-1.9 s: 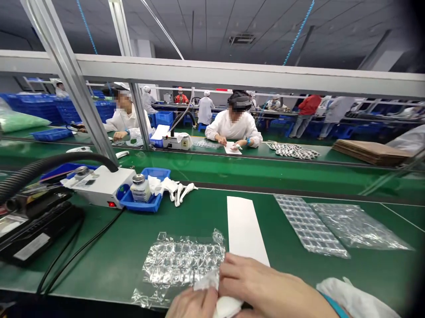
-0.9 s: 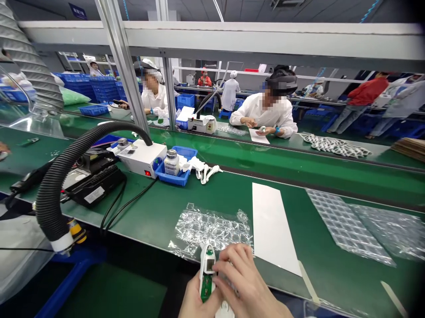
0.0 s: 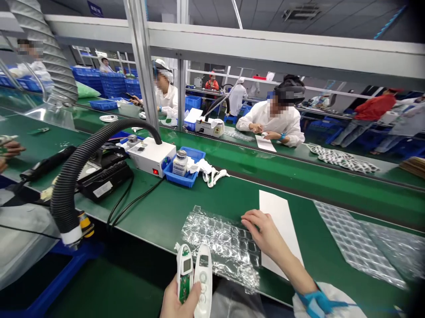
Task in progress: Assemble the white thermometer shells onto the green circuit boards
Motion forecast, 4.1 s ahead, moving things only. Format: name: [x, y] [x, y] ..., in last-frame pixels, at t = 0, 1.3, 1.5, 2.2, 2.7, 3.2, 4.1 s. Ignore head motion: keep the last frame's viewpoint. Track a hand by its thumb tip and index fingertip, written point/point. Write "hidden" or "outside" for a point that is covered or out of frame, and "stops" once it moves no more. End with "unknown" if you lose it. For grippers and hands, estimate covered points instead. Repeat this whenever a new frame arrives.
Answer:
white thermometer body with green circuit board: hidden [163, 258] [171, 258] [176, 259] [157, 266] [43, 307] [51, 297]
white thermometer front shell: hidden [182, 261] [189, 264] [195, 266] [177, 269] [71, 279] [75, 275]
right hand: [241, 219]/[238, 223] [190, 227]/[195, 239] [195, 236]/[198, 249] [198, 245]/[203, 252] [173, 261]/[171, 267] [78, 250]/[67, 279] [78, 253]/[72, 275]

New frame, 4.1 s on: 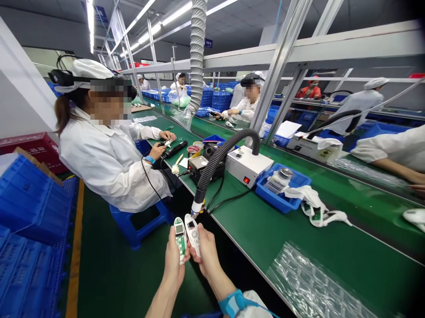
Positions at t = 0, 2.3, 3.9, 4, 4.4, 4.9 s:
white thermometer body with green circuit board: [180, 240] outside hidden hidden outside outside
white thermometer front shell: [193, 235] outside hidden hidden outside outside
left hand: [176, 226]/[187, 240] outside/[280, 315] unknown
right hand: [198, 221]/[189, 233] outside outside outside outside outside

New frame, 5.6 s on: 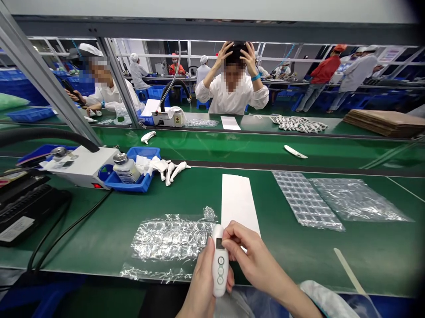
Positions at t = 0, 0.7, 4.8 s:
left hand: [213, 236]/[230, 258] [207, 237]/[228, 262] [165, 241]/[168, 232]
right hand: [225, 238]/[226, 248] [222, 239]/[222, 250] [209, 207]/[209, 210]

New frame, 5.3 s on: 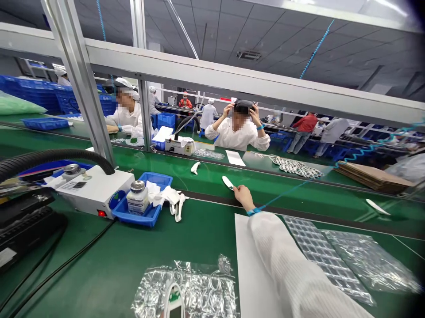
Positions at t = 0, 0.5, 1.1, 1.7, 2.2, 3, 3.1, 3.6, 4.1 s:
white thermometer body with green circuit board: hidden hidden [163, 262] [180, 240] [180, 240] [177, 314] [177, 315] outside outside
white thermometer front shell: [228, 184] [201, 214] [174, 294] [193, 260] [194, 261] outside outside outside outside
clear plastic sheet of display lenses: [189, 292] [189, 292] [197, 308] [188, 316] [182, 304] stops
right hand: [232, 189]/[234, 188] [214, 202]/[210, 202] outside outside unknown

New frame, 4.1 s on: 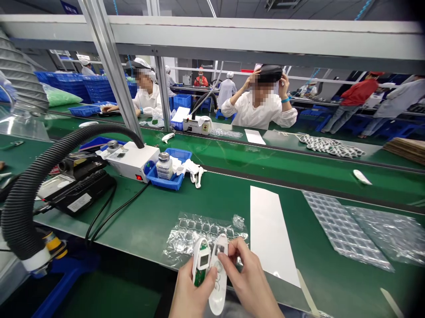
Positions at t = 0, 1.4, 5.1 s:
white thermometer body with green circuit board: [201, 262] outside [110, 274]
white thermometer front shell: [218, 274] [38, 308] [134, 270]
white wiping cloth: [186, 166] [186, 166] [163, 198]
left hand: [217, 264]/[214, 267] [9, 310]/[50, 297] [127, 272]/[129, 267]
right hand: [223, 251]/[231, 261] [38, 283]/[42, 301] [140, 192]/[141, 193]

